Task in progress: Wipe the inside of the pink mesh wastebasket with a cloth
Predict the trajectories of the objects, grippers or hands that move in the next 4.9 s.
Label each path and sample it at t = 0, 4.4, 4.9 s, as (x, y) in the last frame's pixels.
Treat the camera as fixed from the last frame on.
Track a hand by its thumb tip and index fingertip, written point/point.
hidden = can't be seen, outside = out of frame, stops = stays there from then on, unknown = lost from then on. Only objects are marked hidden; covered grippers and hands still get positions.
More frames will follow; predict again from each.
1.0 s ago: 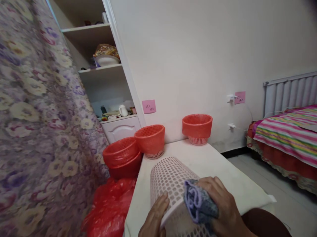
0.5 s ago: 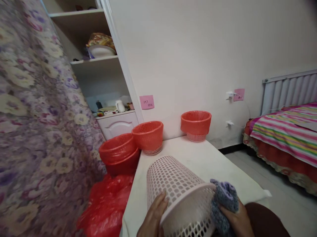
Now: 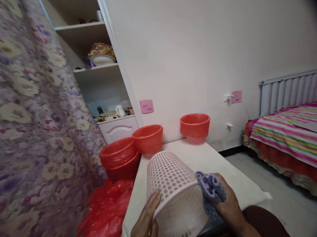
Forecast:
pink mesh wastebasket: (174, 190) hidden (187, 182)
blue-purple cleaning cloth: (211, 193) hidden (184, 172)

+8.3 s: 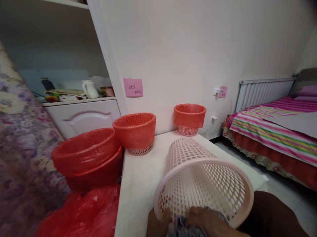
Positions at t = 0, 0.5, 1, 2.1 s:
blue-purple cleaning cloth: (189, 228) (200, 169) (184, 187) (184, 175)
left hand: (168, 206)/(170, 208) (172, 208)/(169, 196) (177, 208)/(173, 194) (176, 205)/(175, 200)
right hand: outside/(185, 231) (183, 166)/(179, 160) (195, 200)/(183, 183) (189, 181)/(184, 170)

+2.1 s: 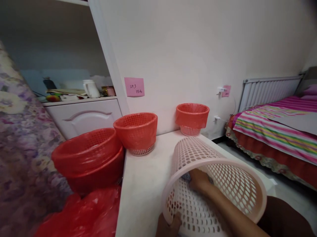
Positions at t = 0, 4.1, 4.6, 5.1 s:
pink mesh wastebasket: (209, 182) (217, 190) stops
blue-purple cleaning cloth: (187, 177) (196, 224) (199, 183) (212, 180)
left hand: (179, 209)/(178, 203) (189, 216)/(185, 202) (177, 208)/(174, 199) (186, 217)/(178, 199)
right hand: (192, 183)/(186, 172) outside/(193, 217) (199, 175)/(191, 166) (192, 177)/(187, 169)

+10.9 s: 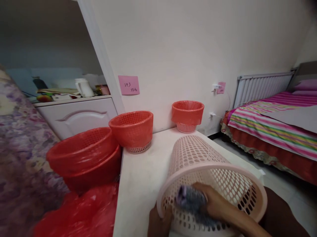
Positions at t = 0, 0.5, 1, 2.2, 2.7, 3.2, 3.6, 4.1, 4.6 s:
blue-purple cleaning cloth: (192, 201) (205, 174) (190, 226) hidden (207, 171) (188, 185) (199, 224) (207, 170) (190, 179)
left hand: (170, 203)/(171, 199) (177, 209)/(172, 197) (178, 206)/(176, 199) (181, 208)/(179, 200) (172, 205)/(169, 194) (185, 213)/(174, 201) (186, 212)/(186, 214) (175, 205)/(174, 199) (186, 212)/(181, 205)
right hand: (204, 208)/(188, 195) (183, 164)/(182, 162) outside/(187, 217) unknown

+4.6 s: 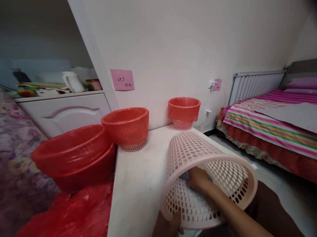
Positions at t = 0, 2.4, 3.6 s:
pink mesh wastebasket: (203, 175) (209, 177) (211, 178)
left hand: (182, 208)/(177, 201) (176, 212)/(171, 195) (180, 214)/(174, 190)
right hand: (190, 181)/(184, 170) (183, 163)/(181, 157) unknown

